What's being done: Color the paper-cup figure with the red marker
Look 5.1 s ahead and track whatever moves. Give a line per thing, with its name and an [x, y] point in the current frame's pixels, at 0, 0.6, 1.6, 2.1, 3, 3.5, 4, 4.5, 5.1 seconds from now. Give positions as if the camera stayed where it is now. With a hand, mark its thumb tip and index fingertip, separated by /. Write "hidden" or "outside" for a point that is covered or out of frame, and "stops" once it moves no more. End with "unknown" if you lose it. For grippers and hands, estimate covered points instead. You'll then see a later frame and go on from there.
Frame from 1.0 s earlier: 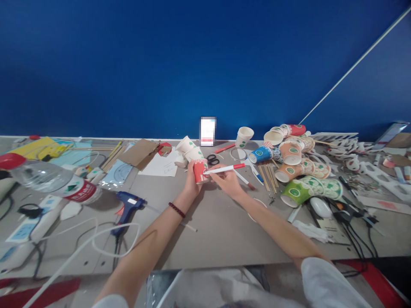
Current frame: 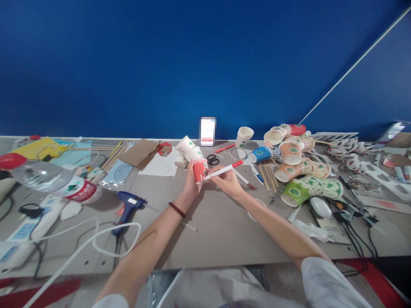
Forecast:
white marker with red cap: [224, 170] [225, 169] [223, 171] [223, 171] [223, 170] [223, 171] [223, 171] [224, 170] [232, 165]
right hand: [209, 178]/[209, 177] [209, 174]/[209, 173] [209, 178]/[209, 179] [211, 179]/[209, 178] [209, 176]/[207, 174] [210, 180]/[209, 180] [210, 180]/[209, 179] [210, 176]/[209, 175] [217, 165]/[218, 164]

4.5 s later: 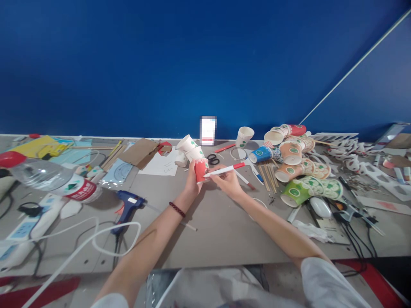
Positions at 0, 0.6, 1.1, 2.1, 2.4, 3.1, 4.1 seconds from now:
white marker with red cap: [224, 170] [233, 165] stops
right hand: [210, 176]/[209, 174] [218, 164]/[218, 164] [217, 165]/[217, 164] [216, 166]/[216, 166] stops

